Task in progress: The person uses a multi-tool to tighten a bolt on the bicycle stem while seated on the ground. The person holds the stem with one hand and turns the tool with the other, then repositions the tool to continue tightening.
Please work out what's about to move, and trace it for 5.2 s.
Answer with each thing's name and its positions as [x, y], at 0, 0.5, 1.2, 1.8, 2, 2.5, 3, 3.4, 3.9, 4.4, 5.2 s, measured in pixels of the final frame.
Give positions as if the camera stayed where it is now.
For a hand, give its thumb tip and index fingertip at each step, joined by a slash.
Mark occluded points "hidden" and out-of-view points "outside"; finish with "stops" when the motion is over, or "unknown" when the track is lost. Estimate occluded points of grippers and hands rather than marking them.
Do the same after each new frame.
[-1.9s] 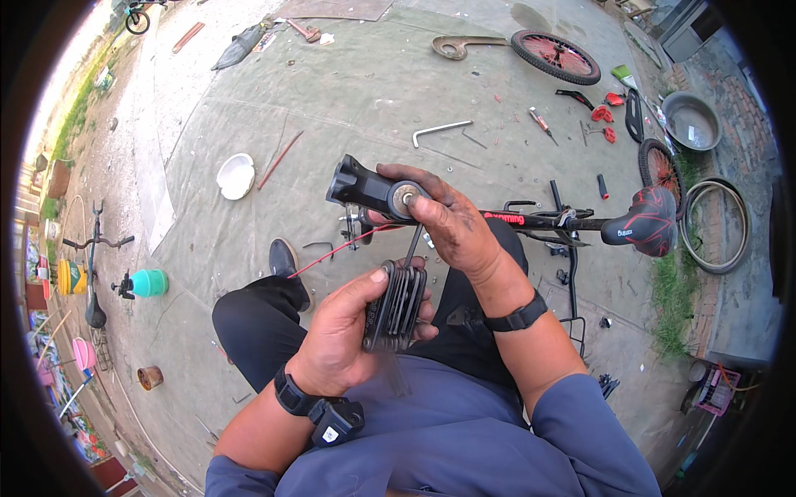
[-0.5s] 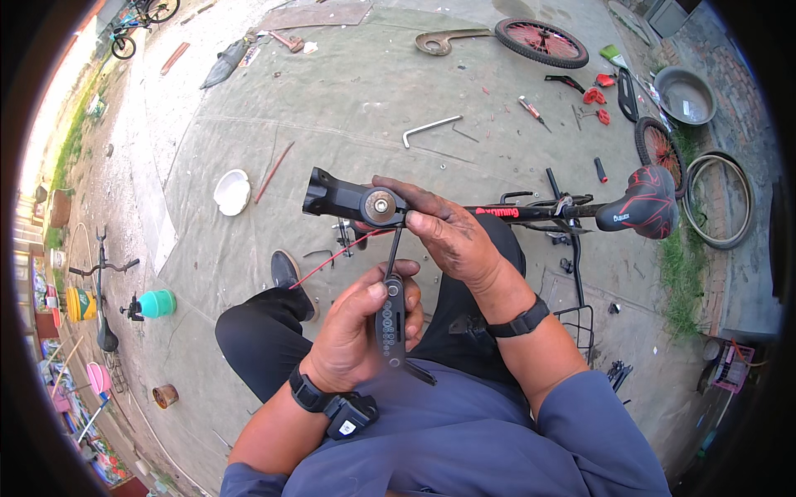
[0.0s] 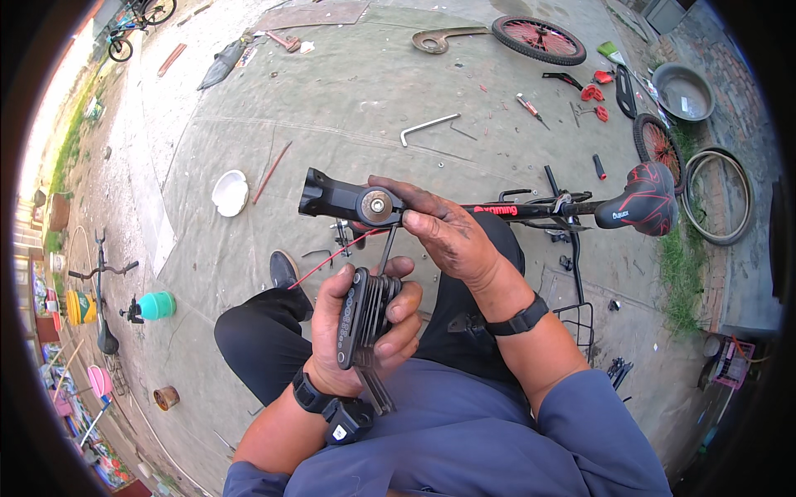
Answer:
black folding multi-tool: [367, 318] [391, 291] [395, 324] [369, 317] [376, 318] [393, 292] [399, 325] [398, 322] [389, 293] [395, 326] [396, 323]
left hand: [341, 264]/[409, 261] [411, 288]/[398, 261] [398, 285]/[402, 269] [347, 262]/[397, 265] [359, 264]/[403, 269] [416, 289]/[391, 269] [397, 283]/[402, 275] [395, 277]/[408, 271] [414, 293]/[391, 278] [398, 283]/[397, 275] [400, 279]/[405, 273]

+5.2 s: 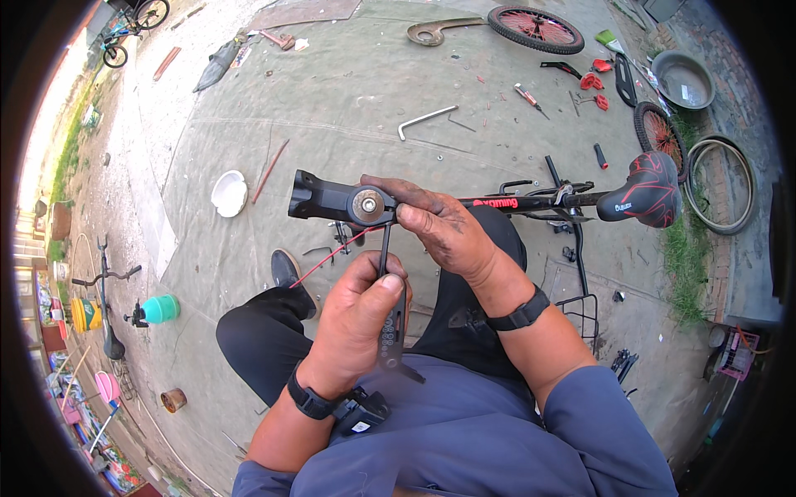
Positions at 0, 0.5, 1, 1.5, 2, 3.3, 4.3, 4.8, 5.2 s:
black folding multi-tool: [393, 323] [389, 293] [393, 283] [411, 275] [325, 318] [331, 310] [369, 315] stops
black and red bicycle frame with stem and saddle: [499, 204] [496, 202] [486, 204] [494, 222] [385, 226] [402, 190] stops
left hand: [395, 279]/[401, 272] [412, 281]/[400, 273] [419, 283]/[397, 277] [435, 287]/[418, 277] [332, 299]/[331, 300] [336, 295]/[333, 296] [380, 326]/[369, 312] stops
right hand: [400, 212]/[365, 183] [403, 213]/[366, 186] [407, 207]/[370, 184] [410, 210]/[377, 174] [369, 204]/[369, 159] [365, 125]/[373, 85] [362, 122]/[379, 86] [361, 125]/[366, 83] [361, 126]/[363, 86]

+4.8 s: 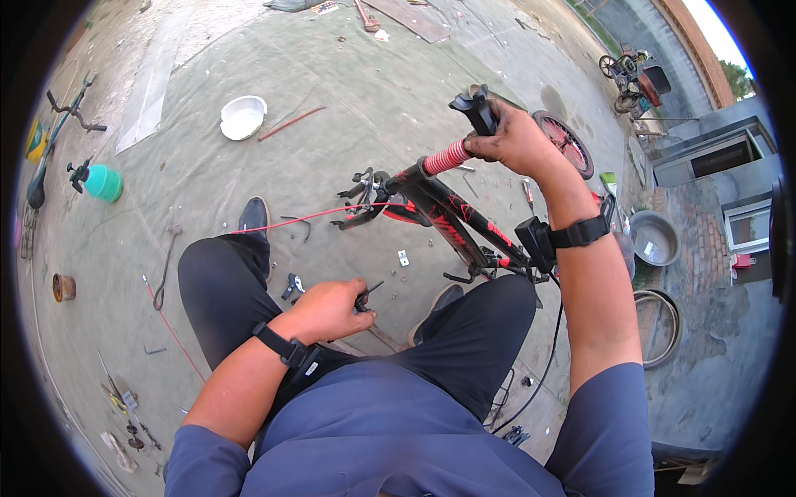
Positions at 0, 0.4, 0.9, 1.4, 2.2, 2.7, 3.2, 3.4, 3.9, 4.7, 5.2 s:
black folding multi-tool: [361, 301] [360, 301] [360, 302] [364, 300] [335, 275] [337, 264] [334, 268] [326, 270] [333, 266] [403, 230] [409, 207]
black and red bicycle frame with stem and saddle: [454, 211] [453, 210] [451, 210] [450, 210] [520, 225] [521, 221] [517, 229] stops
left hand: [371, 317]/[357, 300] [370, 318]/[356, 302] [369, 316]/[356, 300] [373, 314]/[359, 298] [354, 279]/[337, 273] [355, 271]/[340, 262] [353, 276]/[338, 266] [346, 277]/[331, 266] [353, 270]/[333, 246] [415, 212]/[410, 185] [423, 222]/[408, 177]
right hand: [465, 146]/[477, 119] [464, 147]/[475, 120] [463, 142]/[476, 120] [459, 143]/[479, 124] [434, 169]/[444, 142] [431, 173]/[442, 144] [433, 160]/[440, 150] [429, 158]/[435, 148] [429, 157]/[435, 146] [434, 156]/[449, 134] [438, 158]/[452, 139]

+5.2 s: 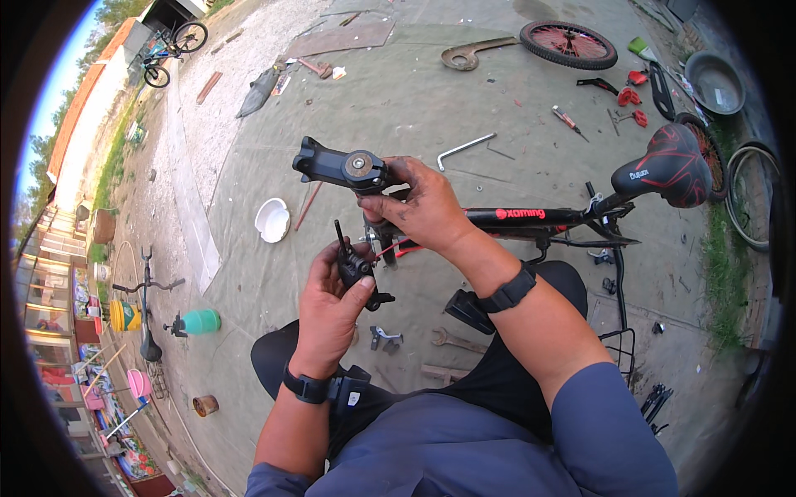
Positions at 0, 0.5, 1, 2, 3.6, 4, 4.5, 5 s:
black folding multi-tool: [356, 270] [392, 235] [390, 237] [412, 229] [480, 154] [421, 157] [395, 150] [404, 171]
black and red bicycle frame with stem and saddle: [512, 216] [512, 218] [512, 217] [519, 216] [505, 219] [503, 214] [441, 207] [506, 195]
left hand: [370, 279]/[347, 239] [406, 252]/[375, 213] [413, 238]/[368, 209] [372, 196]/[368, 183] [380, 192]/[370, 181] [397, 195]/[390, 183] [408, 193]/[396, 187] [400, 198]/[388, 178]
right hand: [363, 203]/[372, 170] [380, 201]/[370, 178] [382, 202]/[370, 194] [389, 164]/[380, 168] [496, 129]/[487, 120] [429, 149]/[425, 118] [471, 130]/[403, 128] [412, 188]/[406, 148]

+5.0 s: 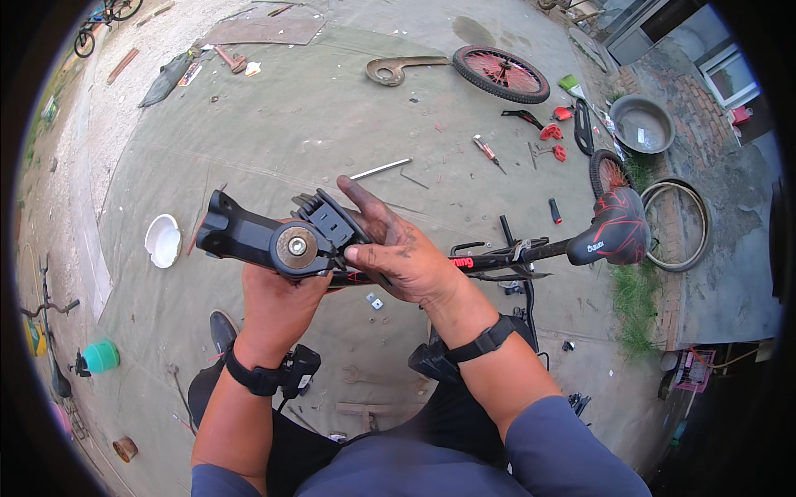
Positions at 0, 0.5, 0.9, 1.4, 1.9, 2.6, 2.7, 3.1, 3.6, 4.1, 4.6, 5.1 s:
black folding multi-tool: [333, 224] [362, 214] [373, 199] [387, 188] [372, 181] [363, 197] [365, 199] [362, 201] [332, 214] [329, 212] [331, 211] [341, 216]
black and red bicycle frame with stem and saddle: [458, 265] [460, 264] [442, 268] [431, 273] [415, 277] [408, 283] [408, 283] [407, 286] [453, 280] stops
left hand: [327, 258]/[313, 234] [321, 257]/[309, 236] [325, 263]/[309, 245] [327, 268]/[310, 248] [332, 283]/[315, 256] [324, 297]/[313, 280] [327, 301]/[316, 284] [326, 308]/[317, 294] [312, 310]/[297, 293] [304, 308]/[292, 293] [305, 308]/[294, 294] [309, 304]/[296, 292]
right hand: [347, 253]/[334, 189] [362, 211]/[357, 196] [383, 196]/[374, 176] [401, 178]/[395, 156] [406, 162]/[378, 161] [405, 170]/[348, 157] [405, 177]/[346, 160] [392, 182]/[343, 163] [355, 192]/[313, 185] [361, 200]/[310, 184] [357, 202]/[311, 181] [344, 201]/[320, 184]

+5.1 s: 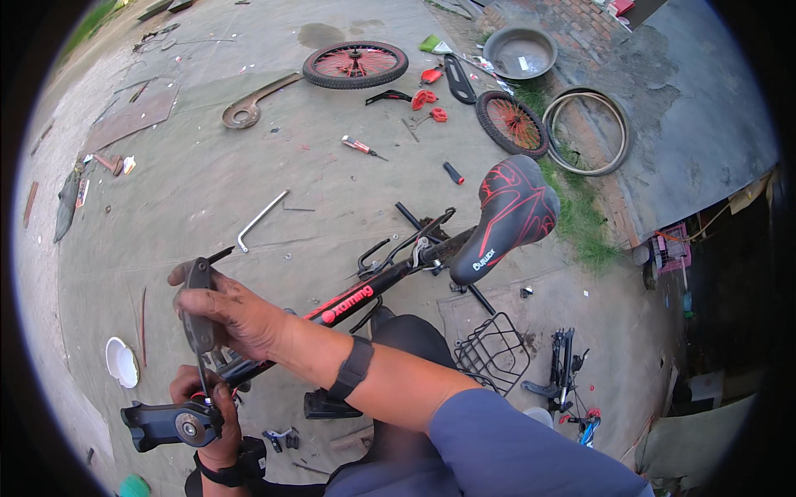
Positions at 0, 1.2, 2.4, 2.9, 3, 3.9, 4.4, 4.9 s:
black folding multi-tool: [199, 306] [197, 297] [187, 301] [187, 305] [188, 305] [184, 301] [171, 321] [186, 327]
black and red bicycle frame with stem and saddle: [338, 309] [329, 309] [296, 338] [290, 344] [289, 346] [327, 311] [341, 305] [339, 304]
right hand: [187, 297]/[176, 282] [194, 280]/[166, 243] [190, 268]/[178, 273] [170, 285]/[176, 269] [158, 287]/[171, 270] [163, 290]/[143, 260] [149, 305]/[135, 312] [165, 319]/[164, 290]

